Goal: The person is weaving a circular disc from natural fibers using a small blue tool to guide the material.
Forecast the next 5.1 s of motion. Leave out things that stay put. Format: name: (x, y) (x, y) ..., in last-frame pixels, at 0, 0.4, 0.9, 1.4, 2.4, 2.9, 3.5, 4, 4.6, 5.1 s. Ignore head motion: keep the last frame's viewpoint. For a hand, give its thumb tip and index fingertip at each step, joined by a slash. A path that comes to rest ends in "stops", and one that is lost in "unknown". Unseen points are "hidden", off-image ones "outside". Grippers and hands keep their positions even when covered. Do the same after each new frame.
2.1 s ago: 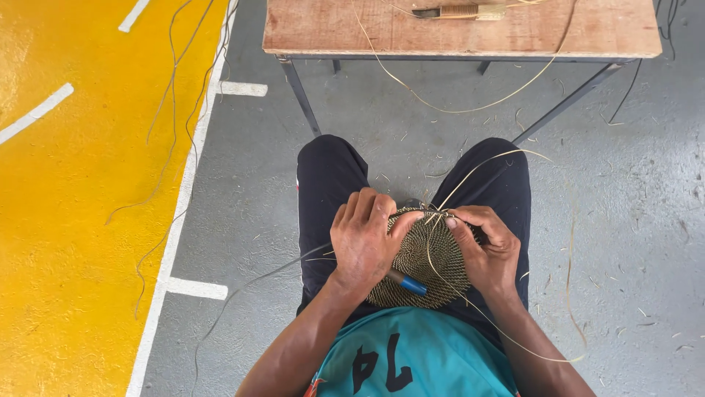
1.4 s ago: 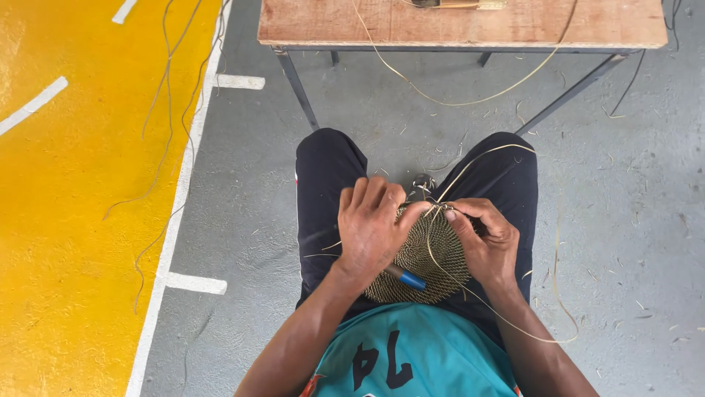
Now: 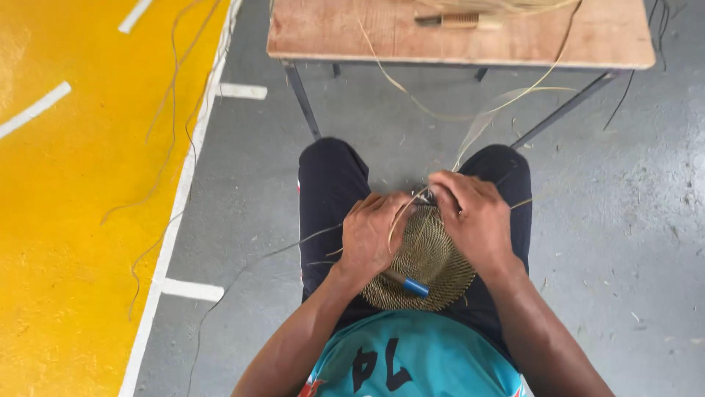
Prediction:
long pale fiber strand: (476, 130) (498, 171) (494, 170) (493, 178) (473, 89) (476, 123) (517, 139) (455, 85) (421, 98) (548, 210)
left hand: (410, 210)/(407, 202) (414, 209)/(407, 205) (413, 208)/(409, 200) (414, 204)/(411, 198) (413, 203)/(406, 200) (414, 208)/(412, 205) (415, 207)/(419, 198) (412, 210)/(437, 196) stops
right hand: (433, 190)/(430, 176) (438, 192)/(438, 189) (435, 193)/(425, 194) (433, 219)/(430, 201) (462, 266)/(461, 253) (444, 219)/(442, 212) (445, 201)/(444, 193) (441, 191)/(444, 185) (397, 279)/(402, 261) (409, 269)/(410, 257)

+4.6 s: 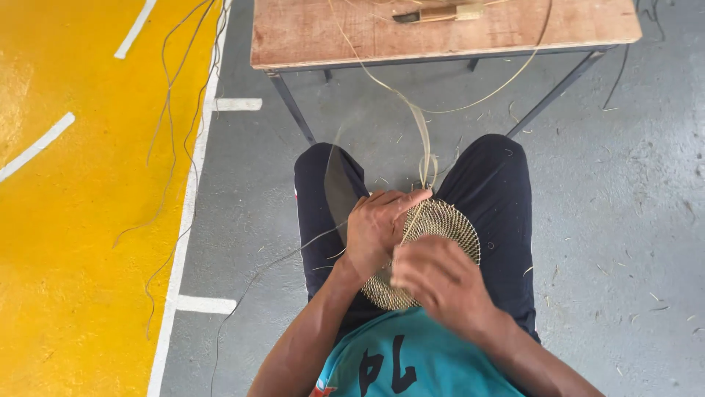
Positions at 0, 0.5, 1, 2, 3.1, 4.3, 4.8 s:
round woven fiber disc: (422, 251) (419, 254) (416, 253) (420, 255) (420, 257) (416, 261) (408, 264)
long pale fiber strand: (402, 99) (536, 200) (497, 163) (446, 90) (479, 143) (567, 136) (614, 168)
long dark fiber strand: (259, 275) (258, 275) (258, 276) (251, 284) (244, 279) (239, 272) (228, 294)
left hand: (409, 214)/(426, 192) (405, 216)/(425, 193) (401, 204)/(407, 187) (405, 210)/(403, 202) (407, 210)/(404, 205) (409, 227)/(384, 221) (400, 229)/(365, 234)
right hand: (394, 279)/(396, 260) (405, 268)/(404, 257) (422, 299)/(410, 289) (378, 276)/(376, 260) (428, 194)/(425, 196) (441, 224)/(444, 215) (434, 229)/(435, 216)

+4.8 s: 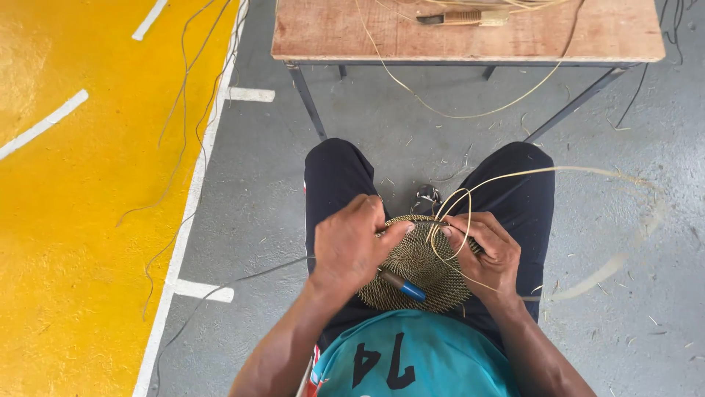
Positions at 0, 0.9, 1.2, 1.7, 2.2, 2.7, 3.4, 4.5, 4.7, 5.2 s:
long pale fiber strand: (639, 182) (611, 139) (576, 119) (448, 66) (430, 96) (428, 58) (467, 168) (518, 156) (487, 107) (645, 222)
long dark fiber strand: (237, 280) (250, 272) (250, 273) (252, 272) (254, 274) (259, 269) (260, 272) (256, 274) stops
left hand: (413, 228)/(377, 230) (417, 212)/(400, 206) (413, 211)/(419, 200) (424, 210)/(420, 203) (422, 213)/(426, 203) (417, 211)/(440, 198) (421, 217)/(441, 196) (413, 217)/(434, 195) (412, 208)/(431, 197) (413, 201)/(411, 197)
right hand: (446, 231)/(448, 218) (440, 221)/(438, 210) (445, 217)/(441, 208) (449, 213)/(447, 207) (456, 195)/(457, 194) (455, 215)/(455, 207) (422, 258)/(414, 245) (413, 250)/(407, 239) (402, 297)/(396, 283) (430, 248)/(427, 239)

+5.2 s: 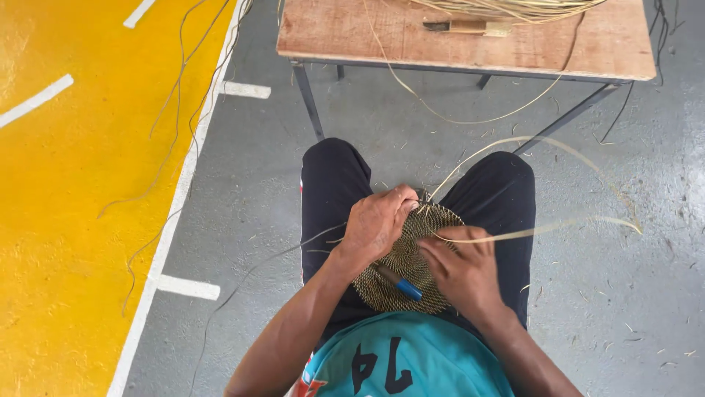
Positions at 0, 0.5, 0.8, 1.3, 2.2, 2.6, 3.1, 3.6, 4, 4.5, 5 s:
long pale fiber strand: (633, 226) (567, 123) (438, 82) (481, 143) (477, 212) (468, 178) (459, 175) (518, 139) (554, 109) (557, 113) (535, 103)
left hand: (413, 201)/(410, 196) (411, 200)/(408, 196) (404, 214)/(400, 211) (415, 209)/(407, 204) (415, 211)/(406, 209) (414, 211)/(407, 210) (415, 212)/(407, 209) (406, 204)/(398, 203) (411, 211)/(403, 209) (415, 217)/(387, 214) (414, 208)/(409, 197)
right hand: (427, 247)/(426, 237) (400, 308)/(391, 307) (396, 225)/(388, 214) (441, 193)/(441, 181) (434, 201)/(431, 195) (431, 196)/(423, 201) (427, 201)/(423, 204) (544, 210)/(551, 196) (436, 216)/(441, 208) (443, 220)/(449, 213) (437, 218)/(440, 211)

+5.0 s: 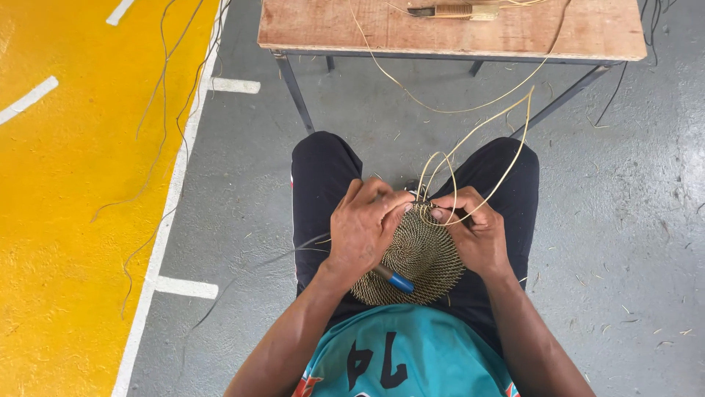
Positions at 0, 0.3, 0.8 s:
long pale fiber strand: (531, 92) (501, 78) (453, 110)
left hand: (410, 203)/(404, 192) (407, 197)/(405, 194) (416, 208)/(418, 200)
right hand: (434, 212)/(437, 205) (425, 215)/(437, 198) (443, 190)/(447, 187)

